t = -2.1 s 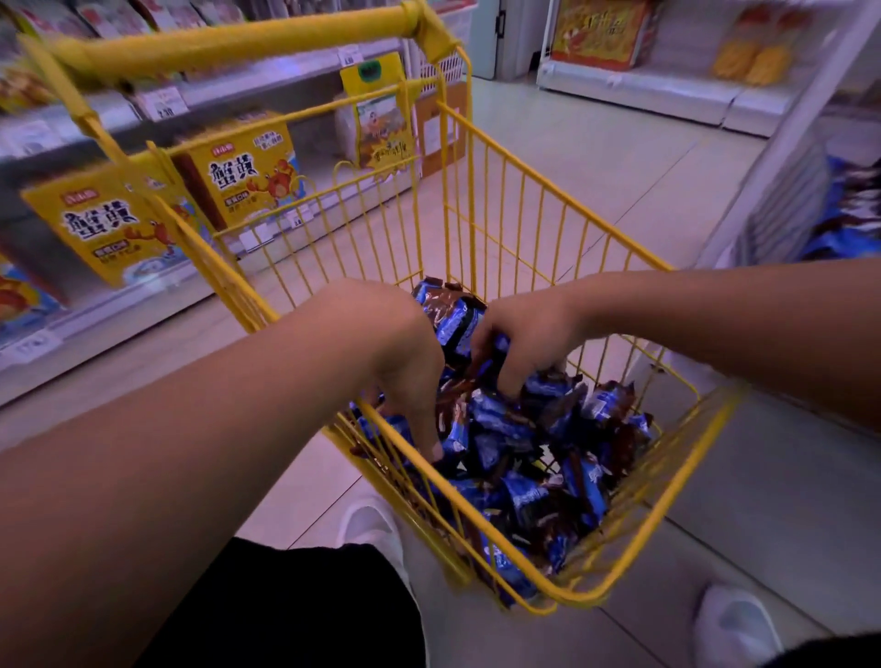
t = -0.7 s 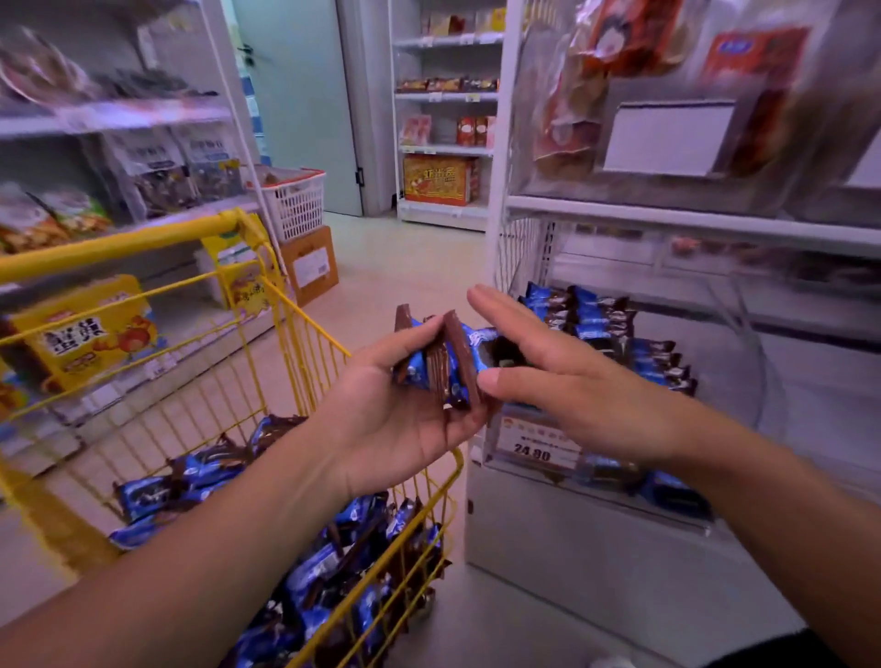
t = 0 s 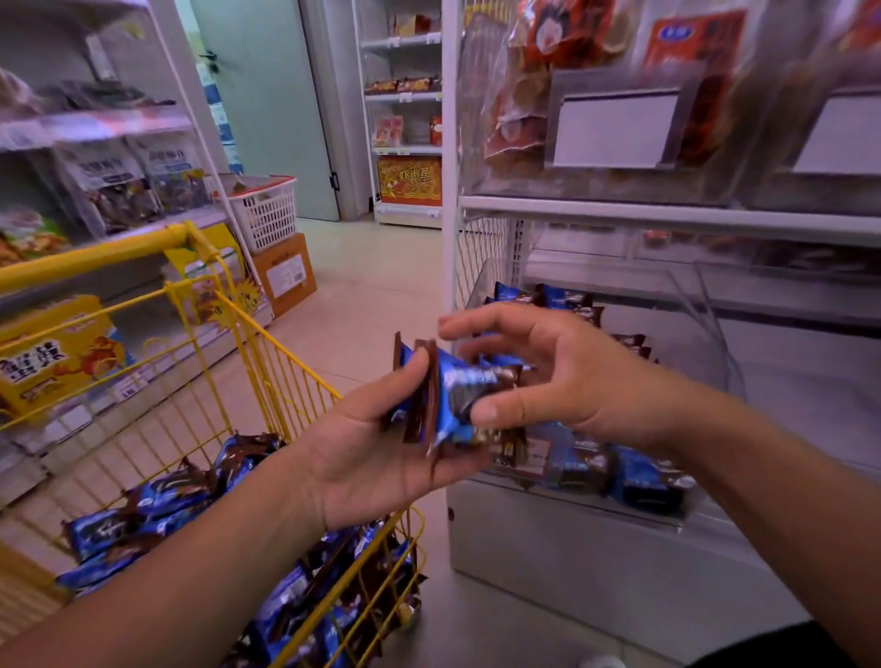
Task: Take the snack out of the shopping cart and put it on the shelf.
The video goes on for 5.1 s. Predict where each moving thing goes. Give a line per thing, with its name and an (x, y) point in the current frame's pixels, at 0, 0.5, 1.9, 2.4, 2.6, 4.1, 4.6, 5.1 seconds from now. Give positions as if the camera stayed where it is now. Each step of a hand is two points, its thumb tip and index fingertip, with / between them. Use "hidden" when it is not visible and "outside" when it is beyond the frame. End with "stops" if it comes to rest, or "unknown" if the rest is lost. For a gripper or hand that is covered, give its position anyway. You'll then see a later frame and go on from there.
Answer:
bunch of blue and brown snack packets: (454, 395) (587, 283) hidden hidden hidden hidden hidden hidden
bunch of blue and brown snack packets: hidden hidden hidden hidden hidden (273, 413) (452, 370) (479, 351)
left hand: (433, 360)/(502, 380) (488, 320)/(495, 337) (519, 327)/(493, 353) (198, 556)/(161, 532) (177, 569)/(149, 528) (276, 440)/(303, 387) (416, 391)/(404, 337) (451, 390)/(446, 359)
right hand: (472, 420)/(443, 341) (563, 294)/(565, 281) (518, 335)/(522, 308) (241, 613)/(226, 485) (278, 517)/(213, 432) (271, 405)/(272, 395) (470, 362)/(446, 348) (503, 351)/(491, 312)

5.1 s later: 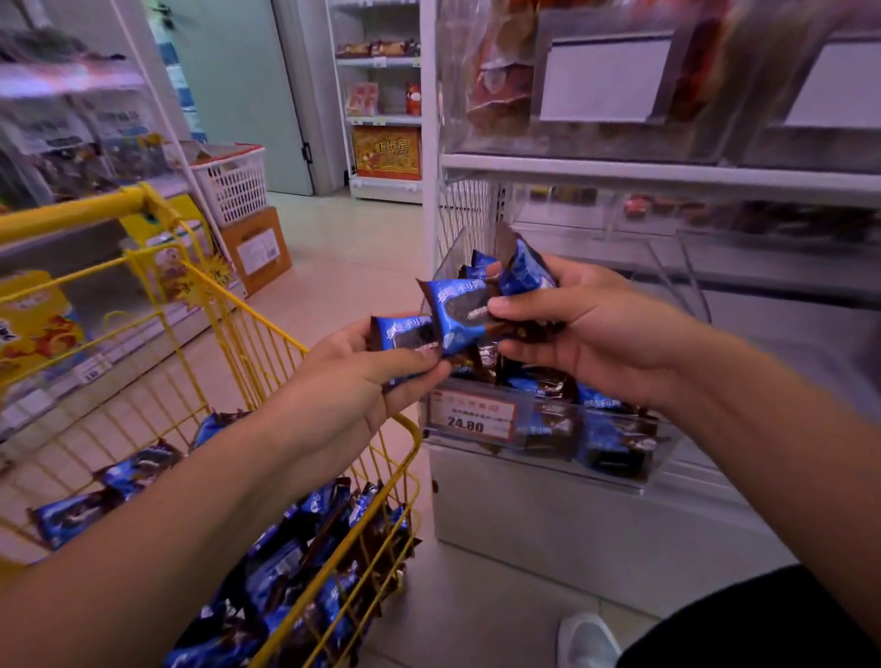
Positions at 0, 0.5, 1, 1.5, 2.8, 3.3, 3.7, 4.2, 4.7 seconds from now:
bunch of blue and brown snack packets: (465, 314) (471, 307) (464, 321) (478, 316) (585, 351) (552, 358) (546, 382) hidden hidden
left hand: (436, 356)/(430, 325) (428, 325)/(419, 306) (450, 351)/(447, 302) (439, 351)/(435, 313) (593, 297)/(579, 293) (537, 354)/(536, 330) (532, 364)/(546, 355) (230, 390)/(216, 388) (126, 517)/(76, 523)
right hand: (490, 312)/(477, 274) (516, 296)/(508, 272) (455, 343)/(467, 301) (508, 251)/(492, 310) (590, 374)/(585, 325) (535, 384)/(528, 337) (520, 305)/(529, 319) (312, 415)/(310, 401) (143, 659)/(179, 543)

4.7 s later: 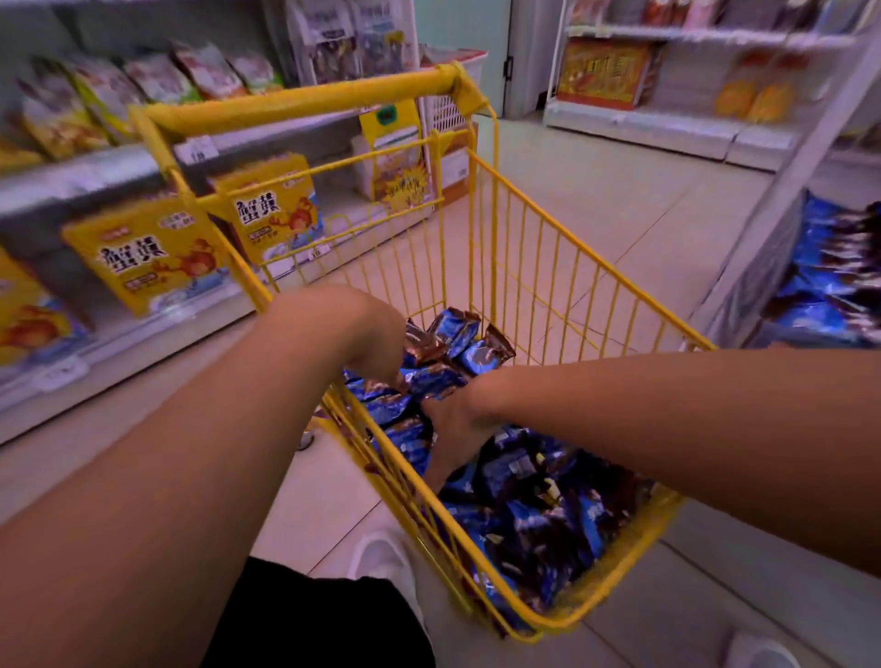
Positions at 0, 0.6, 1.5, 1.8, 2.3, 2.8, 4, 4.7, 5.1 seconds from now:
bunch of blue and brown snack packets: hidden hidden (584, 383) (718, 306) outside outside outside outside outside
left hand: (411, 376)/(372, 368) (421, 371)/(388, 366) (582, 375)/(533, 389) (638, 307)/(661, 317) (852, 213)/outside (853, 213)/outside outside outside outside
right hand: (414, 495)/(421, 412) (430, 457)/(427, 415) (574, 375)/(563, 352) (719, 297)/(713, 216) outside outside outside outside outside/(869, 306)

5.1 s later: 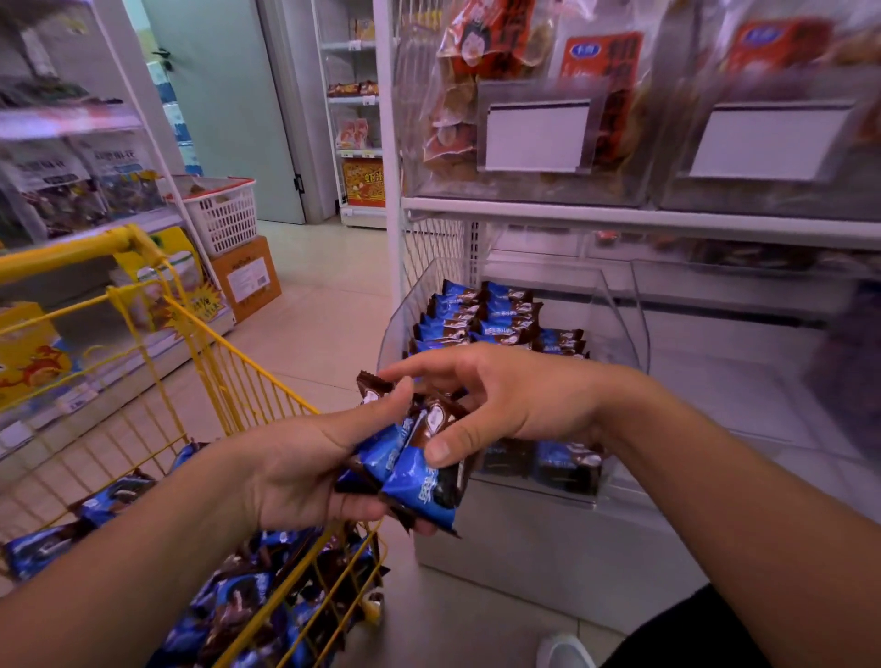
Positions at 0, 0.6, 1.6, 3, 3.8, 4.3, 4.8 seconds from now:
bunch of blue and brown snack packets: (410, 455) (477, 321) (549, 318) (553, 324) (560, 328) (562, 332) (559, 325)
left hand: (407, 414)/(441, 464) (467, 264)/(513, 312) (538, 341)/(526, 315) (538, 347)/(524, 316) (518, 332)/(504, 313) (516, 338)/(501, 324) (505, 328)/(497, 309)
right hand: (423, 450)/(383, 384) (477, 351)/(476, 305) (545, 347)/(539, 299) (549, 338)/(562, 315) (541, 332)/(557, 314) (554, 345)/(550, 316) (557, 342)/(552, 295)

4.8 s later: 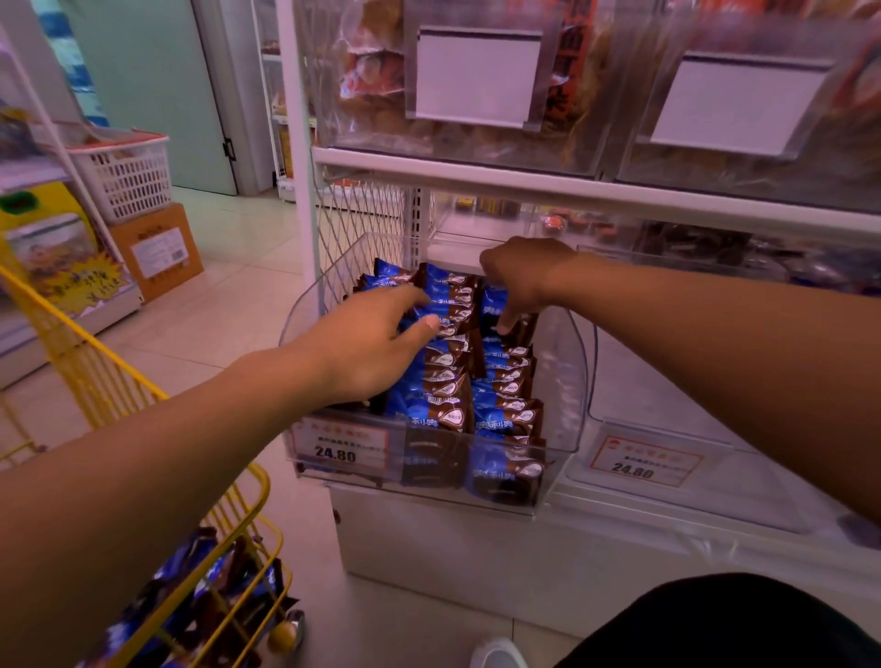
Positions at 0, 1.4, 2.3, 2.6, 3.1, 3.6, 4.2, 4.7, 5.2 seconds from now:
bunch of blue and brown snack packets: (504, 314) hidden (455, 313) (455, 313) hidden hidden hidden hidden hidden
bunch of blue and brown snack packets: hidden (17, 526) (19, 505) (114, 411) (201, 342) (246, 324) (227, 310) (231, 316) (296, 319)
left hand: (439, 315)/(433, 293) outside (78, 593)/(76, 551) (115, 455)/(86, 489) (75, 251)/(171, 321) (151, 299)/(241, 307) (205, 300)/(216, 280) (182, 299)/(217, 282) (257, 278)/(301, 271)
right hand: (500, 333)/(497, 281) (7, 575)/outside (2, 592)/outside (83, 487)/(82, 380) (212, 368)/(206, 291) (263, 345)/(254, 279) (326, 314)/(279, 223) (266, 330)/(268, 247) (282, 386)/(284, 283)

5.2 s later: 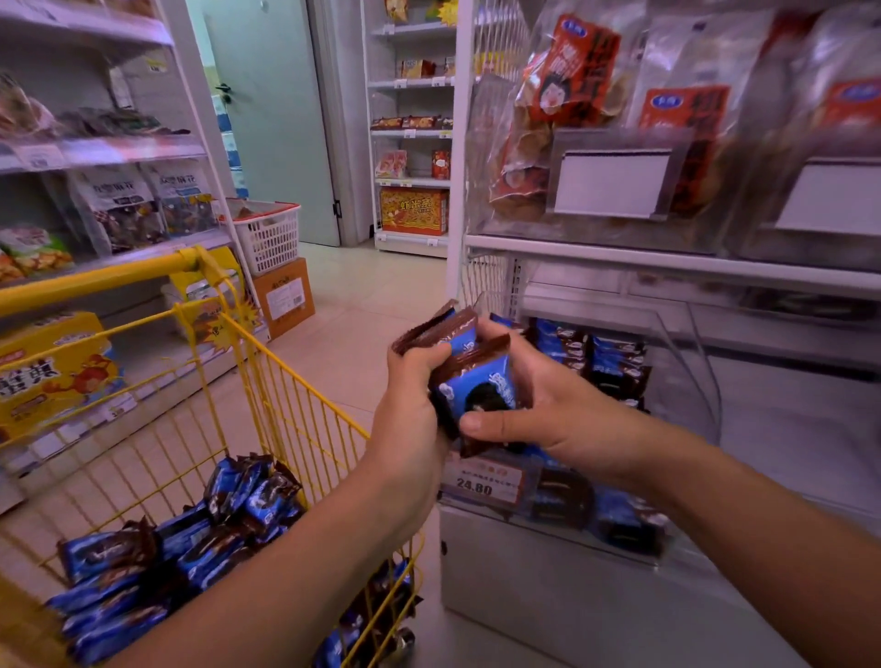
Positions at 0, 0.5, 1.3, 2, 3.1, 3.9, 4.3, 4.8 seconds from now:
bunch of blue and brown snack packets: (465, 375) (577, 336) (614, 374) hidden hidden hidden hidden hidden
bunch of blue and brown snack packets: hidden hidden hidden hidden (228, 591) (275, 446) (421, 404) (441, 418)
left hand: (443, 344)/(463, 335) (511, 331)/(538, 351) (535, 434)/(527, 397) (275, 413)/(255, 427) (212, 535)/(189, 528) (238, 453)/(259, 450) (311, 350)/(364, 400) (446, 396)/(475, 408)
right hand: (463, 427)/(454, 345) (574, 388)/(570, 334) (634, 423)/(593, 349) (311, 512)/(309, 471) (271, 635)/(236, 609) (249, 451)/(251, 437) (403, 349)/(395, 368) (452, 450)/(444, 399)

